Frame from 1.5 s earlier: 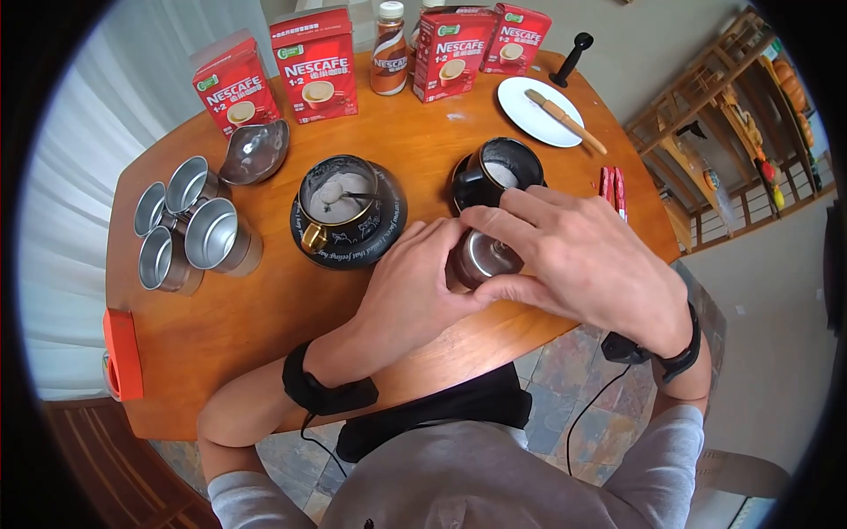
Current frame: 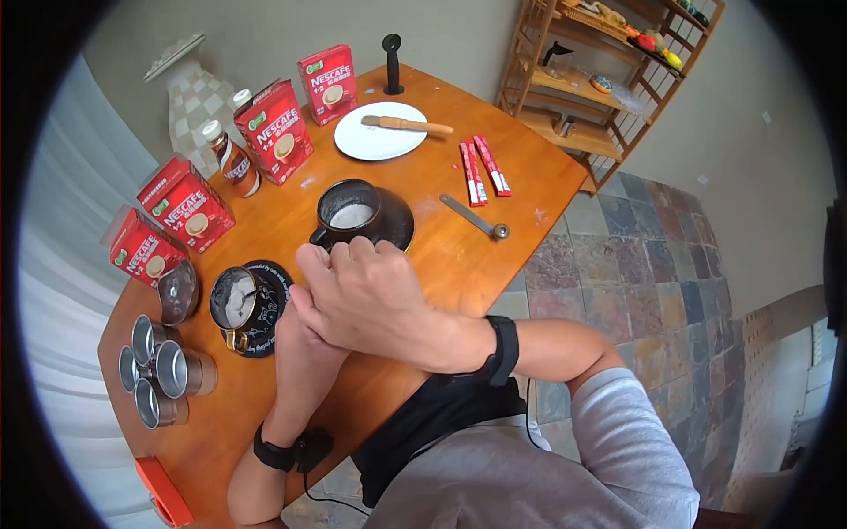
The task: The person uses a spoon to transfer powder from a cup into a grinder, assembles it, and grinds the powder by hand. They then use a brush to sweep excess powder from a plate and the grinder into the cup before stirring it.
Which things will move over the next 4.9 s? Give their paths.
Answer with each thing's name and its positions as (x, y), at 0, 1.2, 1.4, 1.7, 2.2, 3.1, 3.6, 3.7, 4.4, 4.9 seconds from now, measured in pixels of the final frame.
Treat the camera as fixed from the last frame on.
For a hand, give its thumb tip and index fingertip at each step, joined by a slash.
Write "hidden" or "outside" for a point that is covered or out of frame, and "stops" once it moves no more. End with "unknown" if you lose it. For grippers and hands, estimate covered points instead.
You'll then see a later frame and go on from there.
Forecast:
metal crank handle with brown knob: (474, 217) (441, 246) (390, 262) (382, 254) (384, 263) (334, 329) (318, 269) (316, 259) (315, 308) (357, 249)
left hand: (354, 318)/(338, 290) (367, 323)/(331, 279) (367, 324)/(330, 278) (368, 324)/(330, 278) (369, 324)/(331, 276) (371, 319)/(337, 275) (368, 319)/(337, 283) (367, 318)/(335, 279) (366, 321)/(337, 276) (369, 321)/(332, 273)
right hand: (291, 301)/(325, 274) (465, 229)/(473, 226) (411, 250)/(418, 241) (398, 241)/(405, 241) (400, 249)/(402, 247) (329, 416)/(327, 392) (254, 266)/(256, 260) (279, 226)/(285, 213) (301, 408)/(284, 374) (369, 213)/(381, 195)

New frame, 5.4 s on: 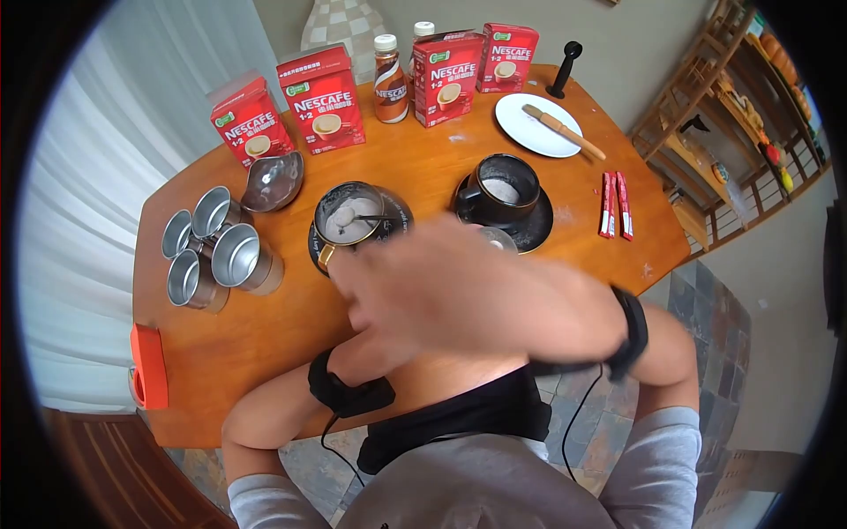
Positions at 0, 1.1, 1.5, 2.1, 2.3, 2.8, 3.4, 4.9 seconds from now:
steel hand coffee grinder: (496, 242) (487, 264) (484, 257) (491, 255) (491, 254) (487, 256) (483, 258) (474, 265)
metal crank handle with brown knob: hidden (471, 210) (527, 288) (494, 199) (551, 221) (539, 249) (516, 293) hidden
right hand: (371, 316)/(381, 281) (431, 167)/(443, 149) (556, 353)/(569, 326) (466, 148)/(473, 135) (572, 211)/(579, 205) (362, 280)/(363, 251) (544, 368)/(555, 344) (405, 185)/(422, 161)

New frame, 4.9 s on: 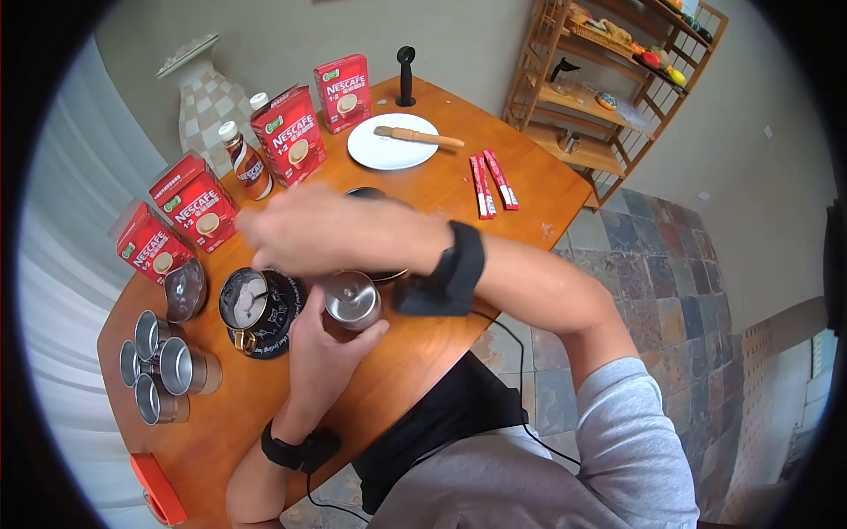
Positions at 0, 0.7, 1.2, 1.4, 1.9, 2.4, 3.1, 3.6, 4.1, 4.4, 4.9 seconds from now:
metal crank handle with brown knob: hidden (339, 308) (383, 261) (389, 322) (392, 312) (395, 303) (359, 244) (324, 330) (353, 245) (390, 314) (393, 306)
right hand: (265, 262)/(271, 235) (307, 405)/(300, 376) (403, 239)/(413, 214) (438, 374)/(438, 345) (257, 273)/(259, 252) (441, 344)/(444, 317) (351, 212)/(361, 191) (316, 425)/(308, 390) (345, 212)/(351, 186) (447, 356)/(434, 329) (249, 281)/(254, 255)

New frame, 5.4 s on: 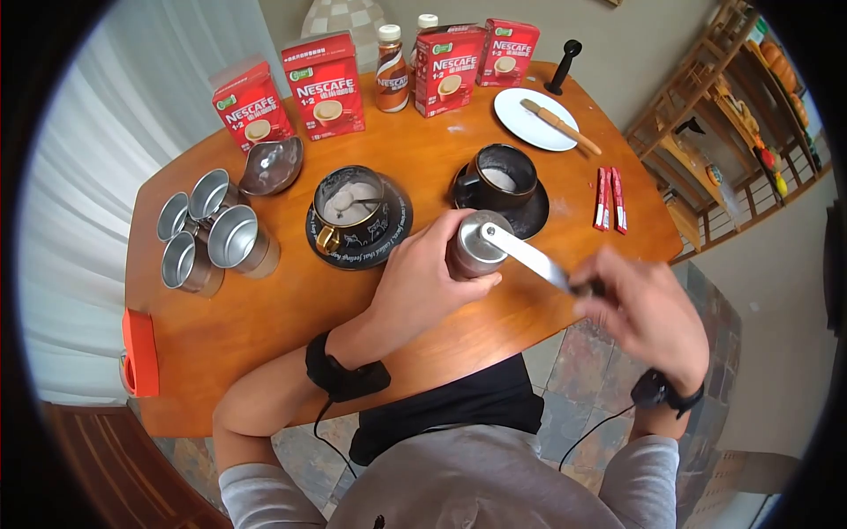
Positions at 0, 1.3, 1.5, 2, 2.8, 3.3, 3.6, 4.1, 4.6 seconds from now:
metal crank handle with brown knob: (536, 262) (462, 269) (490, 259) (541, 242) (499, 197) (480, 284) (500, 279) (528, 272) (508, 270)
right hand: (574, 311)/(586, 285) (423, 355)/(419, 332) (376, 223)/(380, 201) (579, 259)/(589, 241) (501, 157)/(511, 141) (480, 377)/(467, 353) (392, 192)/(402, 167) (563, 332)/(572, 307) (394, 173)/(407, 153)

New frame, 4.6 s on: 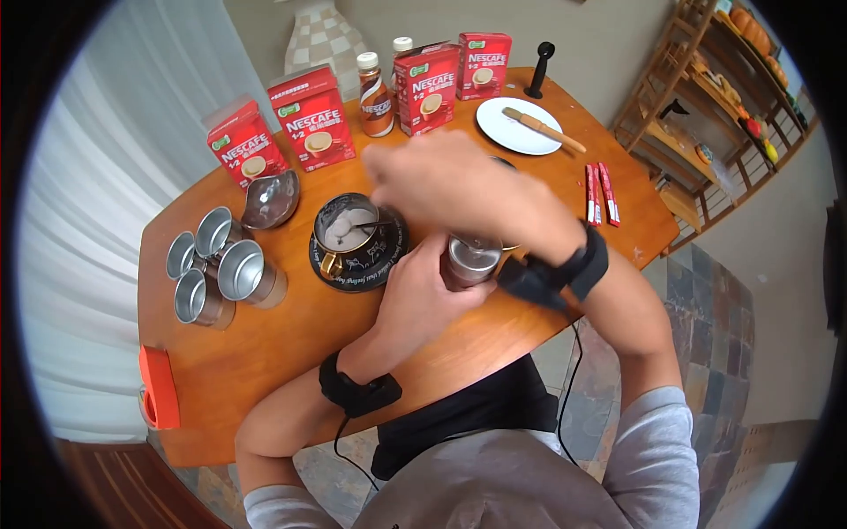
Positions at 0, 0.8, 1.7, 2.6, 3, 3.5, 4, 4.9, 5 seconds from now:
metal crank handle with brown knob: (498, 276) (457, 277) (515, 283) (517, 221) (490, 295) (504, 250) (513, 217) (522, 225) (521, 226)
right hand: (384, 198)/(394, 177) (422, 366)/(417, 333) (547, 340)/(555, 313) (541, 201)/(553, 188) (506, 381)/(514, 351) (364, 225)/(374, 200) (532, 190)/(547, 181) (547, 212)/(562, 201) (546, 211)/(562, 202)

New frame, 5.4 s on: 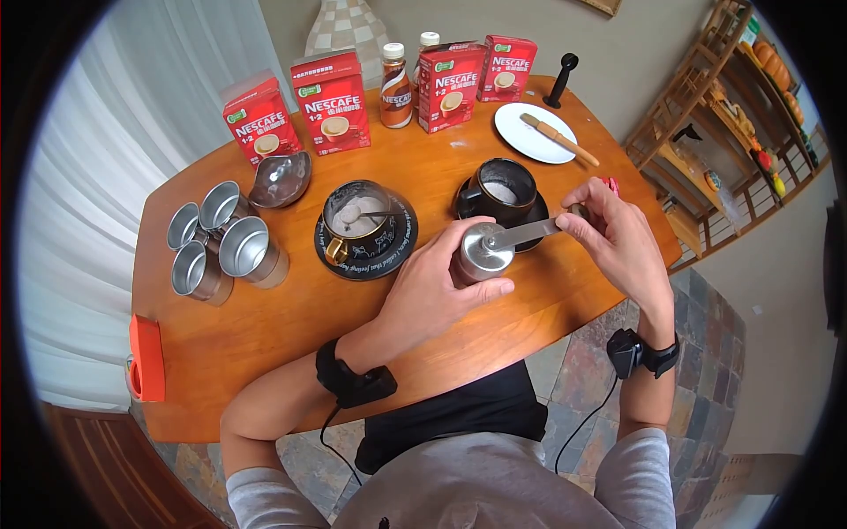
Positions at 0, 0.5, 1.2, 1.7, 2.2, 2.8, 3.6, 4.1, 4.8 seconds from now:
steel hand coffee grinder: (483, 255) (483, 255) (483, 249) (484, 254) (482, 253) (483, 256) (498, 239) (484, 254) (501, 237)
metal crank handle with brown knob: (532, 230) (532, 230) (470, 264) (515, 208) (487, 289) (481, 205) (507, 213) (522, 219) hidden
left hand: (508, 289)/(489, 227) (505, 288)/(491, 228) (505, 285)/(490, 232) (503, 285)/(485, 231) (505, 285)/(488, 229) (503, 285)/(485, 234) (497, 286)/(484, 234) (503, 286)/(485, 229) (490, 302)/(481, 242)
right hand: (558, 217)/(575, 210) (560, 218)/(577, 211) (397, 355)/(411, 318) (520, 176)/(533, 169) (482, 382)/(489, 354) (457, 160)/(471, 146) (383, 321)/(390, 292) (540, 191)/(553, 184) (373, 303)/(374, 270)

